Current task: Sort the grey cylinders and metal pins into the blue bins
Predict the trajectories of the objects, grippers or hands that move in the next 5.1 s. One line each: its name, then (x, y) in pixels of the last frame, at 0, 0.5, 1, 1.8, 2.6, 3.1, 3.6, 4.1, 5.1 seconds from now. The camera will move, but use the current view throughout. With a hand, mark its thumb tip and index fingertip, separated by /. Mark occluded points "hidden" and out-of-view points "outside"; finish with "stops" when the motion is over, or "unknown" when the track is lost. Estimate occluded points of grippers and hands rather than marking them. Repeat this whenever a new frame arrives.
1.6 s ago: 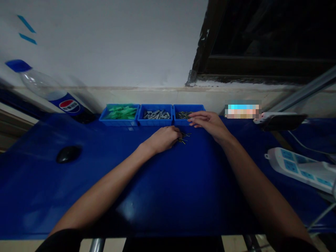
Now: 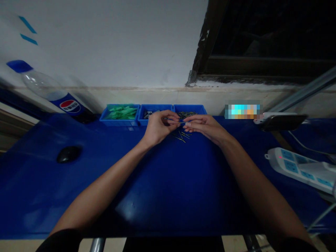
left hand: (180, 125)/(179, 120) (175, 140)/(180, 135) (174, 134)/(177, 137) (178, 127)/(180, 120) (174, 135)/(180, 137) (175, 130)/(181, 122) (177, 133)/(179, 130) (174, 135)/(174, 140) (179, 137)/(182, 136)
right hand: (186, 124)/(183, 121) (190, 121)/(189, 113) (189, 119)/(188, 116) (184, 126)/(183, 124) (191, 118)/(190, 116) (187, 128)/(184, 124) (188, 124)/(187, 118) (190, 120)/(188, 115) (189, 122)/(189, 116)

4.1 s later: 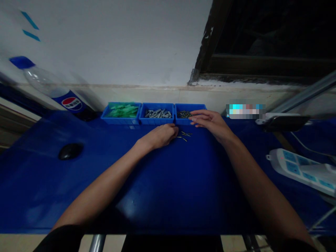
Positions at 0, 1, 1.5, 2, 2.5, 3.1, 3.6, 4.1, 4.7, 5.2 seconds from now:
left hand: (175, 134)/(175, 139) (180, 137)/(183, 136) (181, 137)/(180, 140) (185, 127)/(184, 127) (185, 124)/(179, 130) (181, 142)/(192, 139) (176, 133)/(180, 134) (182, 124)/(179, 120) (182, 127)/(182, 124) (172, 132)/(178, 133)
right hand: (191, 119)/(190, 114) (191, 122)/(190, 116) (192, 120)/(191, 117) (190, 124)/(187, 122) (187, 125)/(186, 123) (192, 119)/(191, 114) (192, 120)/(190, 116) (188, 126)/(185, 122) (185, 128)/(183, 125) (191, 119)/(190, 115)

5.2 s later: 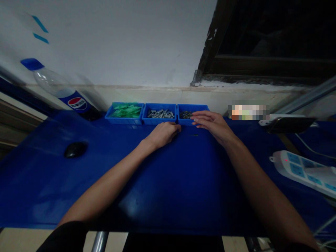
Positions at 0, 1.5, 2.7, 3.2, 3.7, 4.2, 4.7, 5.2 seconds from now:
thin metal pin: (193, 135) (193, 135) hidden (184, 123) (186, 124) hidden hidden hidden
left hand: (174, 132)/(180, 133) (188, 135)/(192, 132) (180, 136)/(187, 137) (186, 124)/(185, 121) (187, 122)/(185, 122) (175, 121)/(175, 124) (170, 136)/(167, 139) (170, 137)/(164, 142)
right hand: (194, 119)/(192, 115) (196, 120)/(196, 108) (196, 117)/(195, 113) (193, 120)/(190, 119) (189, 127)/(188, 123) (198, 114)/(197, 113) (182, 129)/(193, 137) (175, 135)/(185, 142)

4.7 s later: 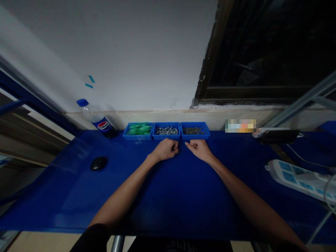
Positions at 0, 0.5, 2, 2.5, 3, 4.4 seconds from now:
blue plastic bin: (167, 131) (167, 131) (165, 134) (165, 138) (166, 138) (161, 129)
pile of grey cylinders: (167, 131) (167, 131) (165, 135) (169, 141) hidden (173, 152)
left hand: (176, 150)/(174, 152) (176, 151)/(171, 155) (165, 144)/(167, 145) (177, 152)/(173, 147) (177, 150)/(175, 148) (176, 152)/(172, 141)
right hand: (186, 143)/(196, 150) (180, 149)/(189, 155) (177, 140)/(182, 141) (177, 144)/(182, 145) (180, 146)/(181, 148) (172, 124)/(179, 126)

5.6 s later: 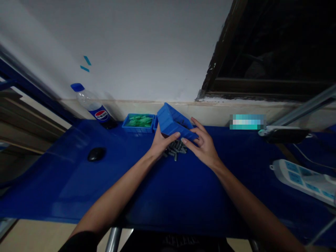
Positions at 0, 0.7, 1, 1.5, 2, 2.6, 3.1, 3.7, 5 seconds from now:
blue plastic bin: (177, 124) (153, 128) (157, 130) (165, 133) (178, 130) (190, 123) (202, 125) (199, 126) (199, 125)
blue plastic bin: (139, 123) (139, 123) (139, 123) (139, 123) (139, 123) (139, 123) (139, 123) (139, 123) (131, 121)
left hand: (179, 133)/(171, 118) (153, 134)/(150, 126) (158, 138)/(153, 125) (171, 145)/(163, 123) (179, 144)/(170, 117) (194, 131)/(184, 106) (175, 135)/(178, 128) (175, 137)/(177, 127) (149, 138)/(150, 140)
right hand: (184, 139)/(186, 136) (175, 146)/(180, 129) (175, 146)/(182, 127) (183, 143)/(186, 128) (187, 139)/(189, 128) (191, 137)/(189, 138) (200, 133)/(198, 133) (196, 133)/(191, 132) (140, 126)/(142, 128)

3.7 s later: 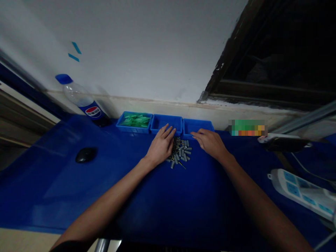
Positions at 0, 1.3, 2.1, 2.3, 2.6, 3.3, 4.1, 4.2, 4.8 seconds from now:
blue plastic bin: (135, 122) (126, 121) (150, 139) (158, 139) (186, 143) (188, 145) (154, 131) (145, 130) (128, 122)
bunch of small green plastic bags: (136, 120) (130, 117) (158, 135) (168, 139) hidden hidden (180, 158) stops
left hand: (173, 140)/(177, 130) (146, 140)/(146, 142) (165, 151)/(156, 130) (172, 155)/(157, 126) (186, 155)/(183, 124) (185, 155)/(191, 131) (160, 138)/(144, 119) (152, 135)/(134, 118) (131, 129)/(106, 117)
right hand: (195, 136)/(191, 134) (136, 127)/(139, 129) (154, 150)/(158, 124) (169, 151)/(168, 133) (202, 149)/(191, 143) (205, 144)/(200, 143) (194, 149)/(191, 141) (178, 150)/(175, 142) (143, 131)/(142, 131)

